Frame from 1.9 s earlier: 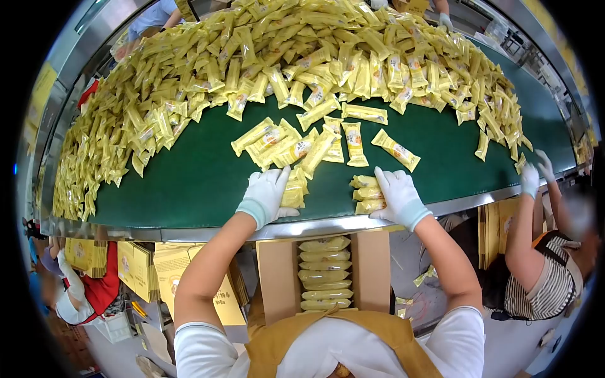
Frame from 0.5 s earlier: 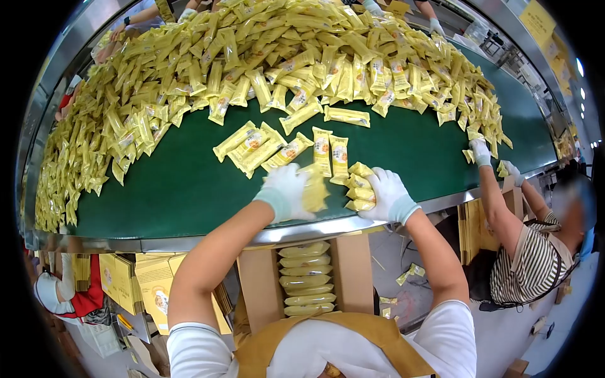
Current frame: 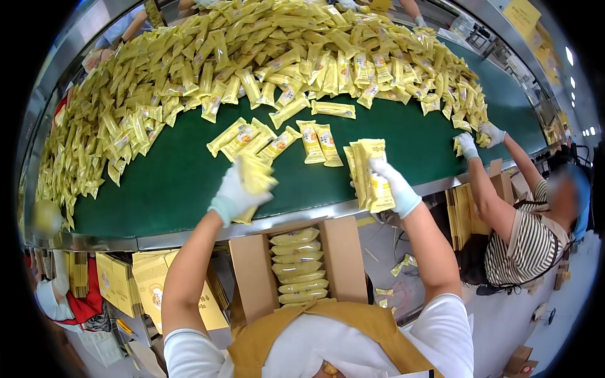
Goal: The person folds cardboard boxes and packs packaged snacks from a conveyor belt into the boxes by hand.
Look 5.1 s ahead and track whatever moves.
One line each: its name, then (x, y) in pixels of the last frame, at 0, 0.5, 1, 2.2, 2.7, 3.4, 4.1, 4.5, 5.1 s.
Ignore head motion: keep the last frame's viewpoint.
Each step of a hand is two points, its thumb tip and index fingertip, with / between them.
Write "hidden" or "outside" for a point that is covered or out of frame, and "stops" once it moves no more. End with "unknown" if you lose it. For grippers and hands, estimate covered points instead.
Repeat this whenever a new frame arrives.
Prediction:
bunch of yellow snack packets: (253, 180) (231, 241) (297, 260) (293, 250) (293, 250) (293, 250) (293, 250) hidden hidden
bunch of yellow snack packets: (371, 175) (290, 291) (294, 304) (300, 284) (300, 284) (300, 284) (300, 284) hidden hidden
bunch of yellow snack packets: (242, 140) (242, 140) (242, 140) (259, 168) (252, 172) (242, 168) (251, 184) (227, 184) (304, 274)
bunch of yellow snack packets: (320, 144) (320, 144) (320, 144) (316, 159) (335, 159) (268, 196) (343, 162) (293, 280) (314, 304)
yellow snack packet: (279, 145) (279, 145) (279, 145) (277, 181) (279, 200) (267, 204) (296, 191) stops
left hand: (264, 195)/(236, 155) (182, 208)/(243, 193) (304, 269)/(300, 231) (267, 190)/(259, 158) (242, 180)/(239, 160) (242, 182)/(230, 172) (251, 200)/(242, 169) (231, 216)/(206, 166) (313, 301)/(310, 266)
right hand: (373, 161)/(356, 161) (305, 305)/(277, 272) (302, 305)/(280, 286) (317, 180)/(309, 153) (346, 167)/(344, 147) (282, 198)/(277, 185) (352, 179)/(353, 148) (321, 295)/(286, 267) (327, 301)/(325, 296)

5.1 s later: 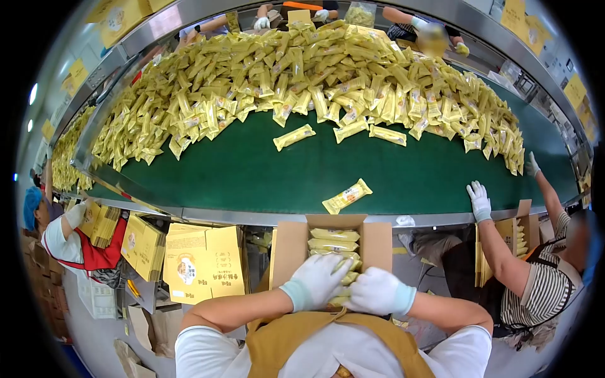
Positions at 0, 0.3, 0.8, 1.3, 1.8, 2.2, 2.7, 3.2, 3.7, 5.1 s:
yellow cardboard box: (333, 265) (334, 265) (372, 242) (402, 93) outside hidden hidden hidden hidden hidden
yellow cardboard box: hidden hidden (327, 270) (327, 270) (327, 270) (327, 270) (327, 270) (327, 270) (327, 270) (372, 268)
loose heap of yellow snack packets: hidden hidden hidden hidden hidden (363, 97) (362, 110) (350, 130) (334, 145) (332, 155)
left hand: (342, 292)/(348, 260) (349, 303)/(353, 258) (293, 253)/(289, 237) (345, 132)/(327, 104) outside (321, 81)/(314, 77) (344, 99)/(333, 89) (339, 130)/(337, 125) (289, 155)/(292, 130) (308, 321)/(332, 317)
right hand: (356, 294)/(355, 288) (349, 226)/(360, 215) (418, 228)/(419, 224) (502, 147)/(487, 136) outside (410, 79)/(414, 77) (398, 91)/(417, 90) (370, 121)/(373, 110) (367, 160)/(371, 142) (440, 253)/(438, 238)

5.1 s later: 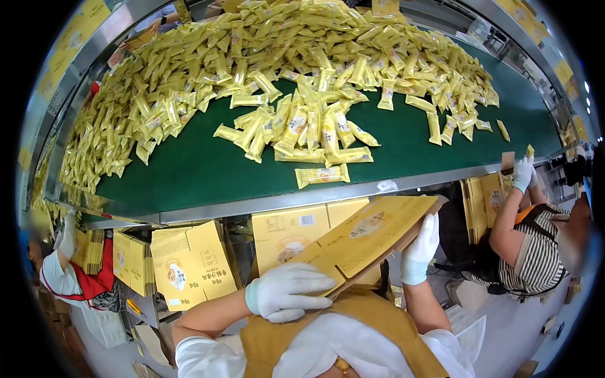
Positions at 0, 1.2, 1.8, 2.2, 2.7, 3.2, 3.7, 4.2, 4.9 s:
yellow cardboard box: (359, 241) (315, 249) (315, 248) (313, 243) (311, 233) (349, 238) (317, 251) (317, 244) (321, 240)
loose heap of yellow snack packets: (302, 125) (302, 125) (302, 125) (302, 125) (302, 125) (302, 125) (302, 125) (302, 125) (287, 105)
left hand: (301, 310)/(325, 301) (315, 273)/(288, 270) (316, 272)/(296, 266) (311, 237)/(310, 227) (325, 273)/(329, 214) (292, 232)/(315, 216) (285, 237)/(280, 244) (283, 240)/(271, 224) (274, 140)/(270, 125)
right hand: (429, 216)/(424, 200) (336, 340)/(372, 333) (366, 234)/(378, 212) (360, 272)/(354, 242) (337, 238)/(360, 193) (393, 224)/(404, 195) (319, 261)/(353, 211) (359, 233)/(365, 210) (336, 133)/(342, 107)

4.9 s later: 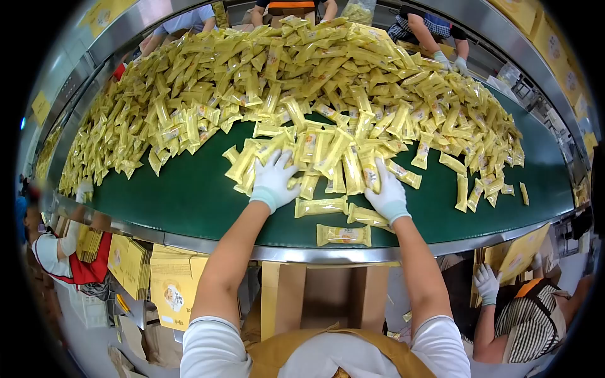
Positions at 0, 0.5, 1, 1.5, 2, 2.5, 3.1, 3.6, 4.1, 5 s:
yellow snack packet: (343, 235) (343, 235) (343, 235) (330, 233) hidden hidden hidden hidden hidden hidden
bunch of yellow snack packets: hidden (279, 190) (273, 205) (327, 207) (309, 209) (301, 213) (276, 164) (294, 218) (257, 217) (339, 284)
bunch of yellow snack packets: hidden (375, 224) (372, 222) (333, 231) (376, 223) (399, 194) (384, 205) (372, 216) (338, 319) (318, 323)
left hand: (299, 188)/(297, 170) (282, 196)/(269, 170) (256, 209)/(266, 196) (321, 216)/(317, 203) (309, 221)/(306, 195) (304, 238)/(286, 194) (302, 164)/(278, 148) (299, 242)/(286, 196) (265, 232)/(270, 197) (329, 300)/(343, 268)
right hand: (366, 190)/(377, 163) (375, 209)/(390, 193) (379, 240)/(385, 223) (343, 244)/(345, 229) (375, 240)/(386, 211) (384, 207)/(406, 189) (374, 220)/(394, 196) (370, 237)/(378, 192) (349, 326)/(336, 284) (320, 330)/(317, 311)

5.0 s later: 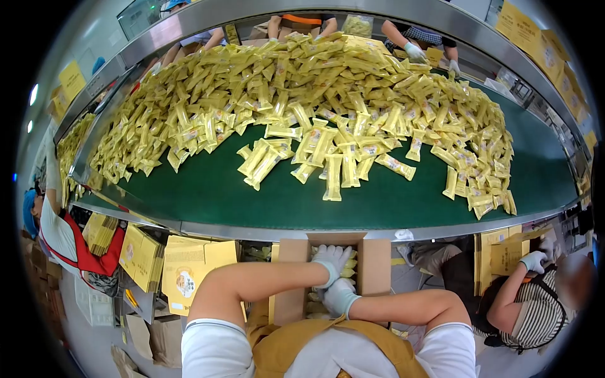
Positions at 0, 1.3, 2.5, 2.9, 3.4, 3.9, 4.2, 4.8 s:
bunch of yellow snack packets: (323, 302) (332, 293) (332, 293) (332, 293) (332, 293) (332, 293) (332, 293) hidden
bunch of yellow snack packets: hidden (286, 203) (336, 194) (306, 201) (271, 186) (265, 196) (264, 199) (338, 268)
bunch of yellow snack packets: hidden (373, 205) (375, 176) (368, 196) (398, 171) (389, 197) (388, 201) (357, 259)
left hand: (334, 279)/(346, 249) (283, 203)/(275, 188) (330, 200)/(330, 190) (315, 221)/(304, 182) (277, 207)/(263, 173) (267, 218)/(260, 178) (273, 218)/(253, 177) (333, 314)/(351, 225)
right hand: (325, 310)/(323, 292) (373, 218)/(382, 202) (380, 189)/(387, 181) (363, 214)/(382, 182) (392, 185)/(400, 164) (389, 215)/(395, 188) (386, 219)/(397, 181) (340, 304)/(325, 282)

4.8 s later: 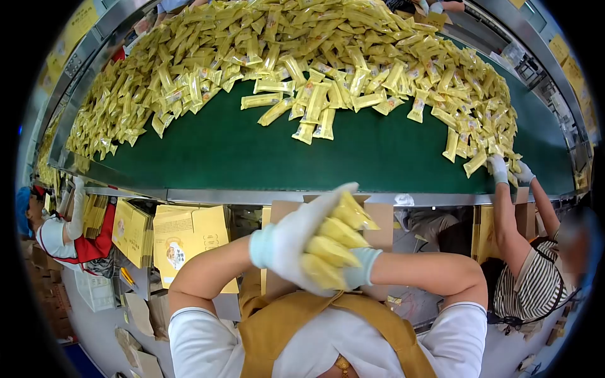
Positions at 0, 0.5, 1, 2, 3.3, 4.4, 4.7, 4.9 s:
bunch of yellow snack packets: (336, 241) (338, 231) (330, 227) stops
bunch of yellow snack packets: (353, 226) (316, 281) (328, 267) stops
bunch of yellow snack packets: hidden hidden hidden (318, 144) (283, 154) (275, 146) (278, 152) (276, 156)
bunch of yellow snack packets: hidden hidden hidden (378, 147) (359, 155) (330, 245) (348, 171) (373, 146)
left hand: (330, 295)/(352, 189) (333, 240)/(345, 202) (312, 199)/(321, 197) (309, 168)/(312, 144) (279, 165)/(271, 153) (286, 160)/(262, 126) (287, 173)/(263, 127) (284, 176)/(262, 134)
right hand: (337, 275)/(320, 250) (337, 284)/(322, 260) (371, 185)/(361, 179) (376, 172)/(382, 157) (373, 162)/(370, 143) (354, 258)/(334, 214) (358, 189)/(362, 143) (379, 166)/(387, 128)

